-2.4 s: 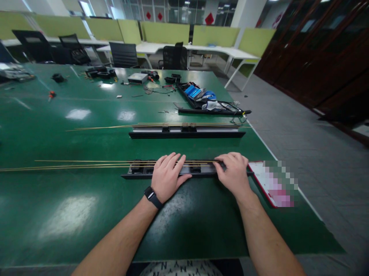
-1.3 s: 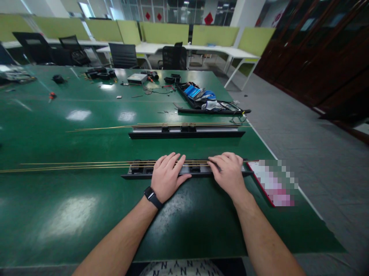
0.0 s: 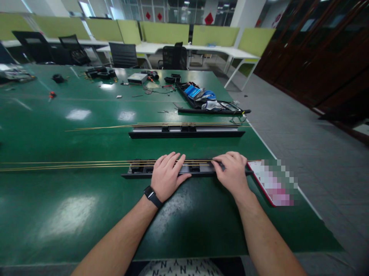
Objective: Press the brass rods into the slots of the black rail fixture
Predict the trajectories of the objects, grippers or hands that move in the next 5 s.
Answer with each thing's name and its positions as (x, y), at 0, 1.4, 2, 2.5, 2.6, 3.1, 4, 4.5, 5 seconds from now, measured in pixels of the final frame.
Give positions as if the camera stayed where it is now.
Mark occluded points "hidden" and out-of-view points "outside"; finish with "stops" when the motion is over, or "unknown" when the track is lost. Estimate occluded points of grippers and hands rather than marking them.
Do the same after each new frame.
long thin brass rod: (133, 160) (119, 161) (114, 161) (110, 161) (110, 162) (107, 161) (103, 161) stops

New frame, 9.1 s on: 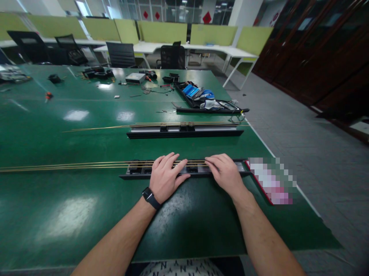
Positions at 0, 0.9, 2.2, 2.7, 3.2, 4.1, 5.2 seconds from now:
long thin brass rod: (100, 162) (102, 162) (104, 161) (107, 161) (110, 161) (114, 161) (117, 161)

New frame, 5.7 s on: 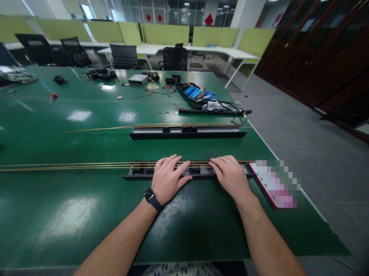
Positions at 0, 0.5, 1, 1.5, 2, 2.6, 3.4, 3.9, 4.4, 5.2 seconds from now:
long thin brass rod: (122, 162) (125, 162) (127, 161) (128, 162) (129, 162) (130, 162) (132, 162) (134, 162) (136, 161) (143, 161)

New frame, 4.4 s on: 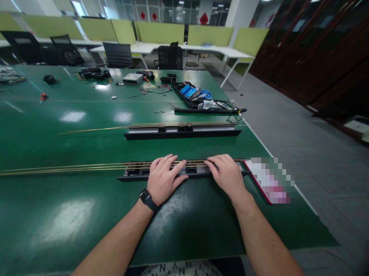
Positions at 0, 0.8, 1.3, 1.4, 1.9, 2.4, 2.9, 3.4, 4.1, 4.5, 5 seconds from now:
long thin brass rod: (130, 163) (138, 162) (142, 162) (143, 163) (149, 162) (153, 162) (157, 162) (161, 162) (168, 162) (170, 161) (173, 161)

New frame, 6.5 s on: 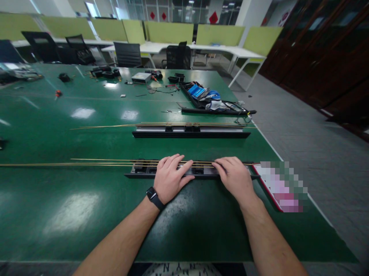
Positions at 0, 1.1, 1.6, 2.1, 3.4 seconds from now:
long thin brass rod: (193, 161) (202, 161) (208, 162) (213, 162) (222, 162)

